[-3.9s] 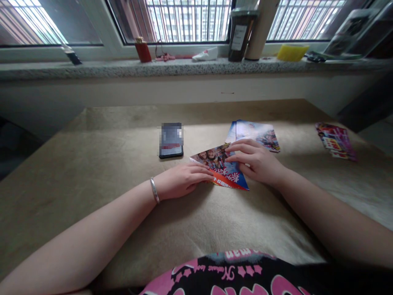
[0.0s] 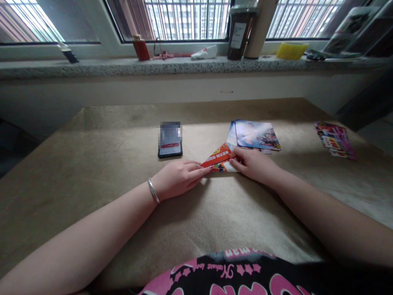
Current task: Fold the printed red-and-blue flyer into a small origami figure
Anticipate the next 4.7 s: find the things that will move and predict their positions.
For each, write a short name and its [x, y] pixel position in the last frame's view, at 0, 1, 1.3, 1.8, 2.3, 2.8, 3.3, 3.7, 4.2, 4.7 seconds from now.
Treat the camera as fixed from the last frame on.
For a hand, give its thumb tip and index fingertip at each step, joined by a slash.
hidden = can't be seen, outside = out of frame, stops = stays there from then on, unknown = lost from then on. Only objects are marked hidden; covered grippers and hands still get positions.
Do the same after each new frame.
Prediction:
right hand: [231, 160]/[235, 164] [230, 157]/[229, 154] [217, 168]/[216, 167] [218, 164]/[221, 166] [217, 164]/[220, 165] [217, 164]/[220, 164] [217, 163]/[220, 164] [217, 163]/[222, 164] [213, 171]/[210, 172] [214, 170]/[210, 172]

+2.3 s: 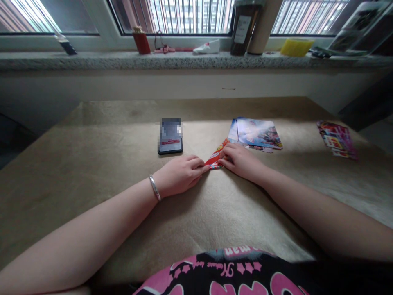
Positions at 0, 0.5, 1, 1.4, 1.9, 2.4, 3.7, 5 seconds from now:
right hand: [219, 161]/[223, 162] [219, 160]/[222, 161] [219, 160]/[223, 161] [219, 160]/[224, 161] [216, 168]/[212, 168] [216, 167]/[212, 169] [218, 170]/[208, 171] [217, 170]/[208, 170]

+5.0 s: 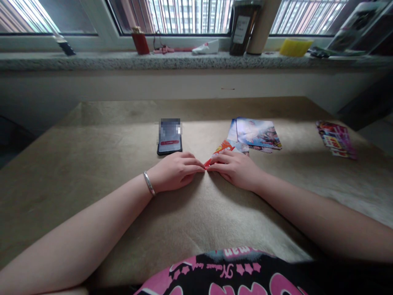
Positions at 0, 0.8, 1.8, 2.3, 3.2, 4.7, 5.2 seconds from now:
right hand: [216, 170]/[207, 170] [216, 170]/[208, 170] [228, 167]/[218, 169] [223, 166]/[214, 167] [227, 164]/[218, 167] [241, 157]/[230, 163] [245, 156]/[234, 163]

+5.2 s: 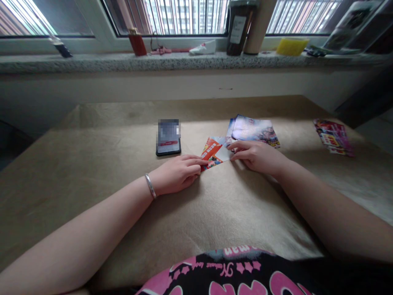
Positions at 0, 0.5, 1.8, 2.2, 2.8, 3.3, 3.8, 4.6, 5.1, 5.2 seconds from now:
red-and-blue folded flyer: [215, 152] [216, 152] [214, 153] [210, 156] [207, 161] [207, 162] [209, 163] stops
left hand: [199, 174]/[200, 179] [198, 174]/[198, 179] [196, 177]/[196, 181] [197, 172]/[204, 174] [206, 180]/[208, 156] [209, 180]/[208, 157] [206, 173]/[206, 156] [204, 171]/[214, 162] [201, 172]/[206, 167] [198, 172]/[205, 167]
right hand: [242, 156]/[231, 163] [246, 155]/[233, 161] [234, 160]/[226, 163] [225, 160]/[218, 159] [215, 164]/[210, 153] [216, 163]/[212, 148] [221, 158]/[215, 148] [224, 161]/[222, 163] [223, 165]/[216, 159] [223, 165]/[216, 159]

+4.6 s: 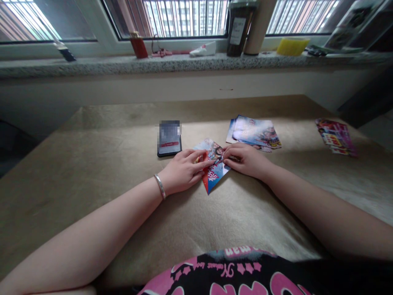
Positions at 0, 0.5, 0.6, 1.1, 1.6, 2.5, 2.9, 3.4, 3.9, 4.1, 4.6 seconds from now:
red-and-blue folded flyer: [211, 165] [211, 165] [211, 165] [210, 163] [209, 161] [208, 152] [208, 153] [208, 153] [209, 162] [209, 163] [207, 159]
left hand: [204, 172]/[215, 163] [201, 173]/[207, 168] [199, 173]/[206, 168] [194, 169]/[197, 163] [188, 167]/[185, 164] [191, 160]/[184, 161] [191, 161]/[184, 160] [189, 161]/[184, 159] [190, 162]/[194, 161] [190, 163]/[195, 165] [190, 166]/[193, 165]
right hand: [224, 162]/[223, 164] [223, 166]/[217, 160] [223, 166]/[217, 160] [228, 165]/[221, 163] [233, 168]/[223, 165] [225, 157]/[233, 161] [227, 158]/[232, 158] [232, 159]/[234, 159] [231, 162]/[229, 164] [231, 166]/[227, 168] [229, 168]/[227, 170]

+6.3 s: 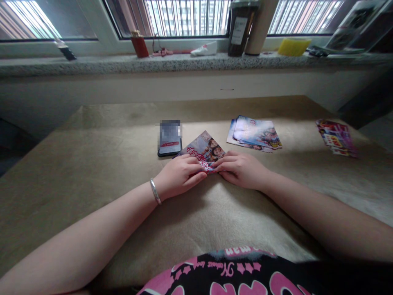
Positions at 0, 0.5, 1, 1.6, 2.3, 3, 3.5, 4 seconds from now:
left hand: [206, 174]/[204, 176] [199, 164]/[195, 171] [196, 166]/[190, 167] [197, 166]/[195, 166] [199, 171]/[198, 165] [199, 171]/[196, 166] [199, 171]/[200, 164] [199, 171]/[200, 163]
right hand: [221, 172]/[215, 174] [221, 170]/[215, 169] [221, 170]/[214, 170] [222, 164]/[214, 163] [222, 162]/[215, 161] [219, 167]/[212, 165] stops

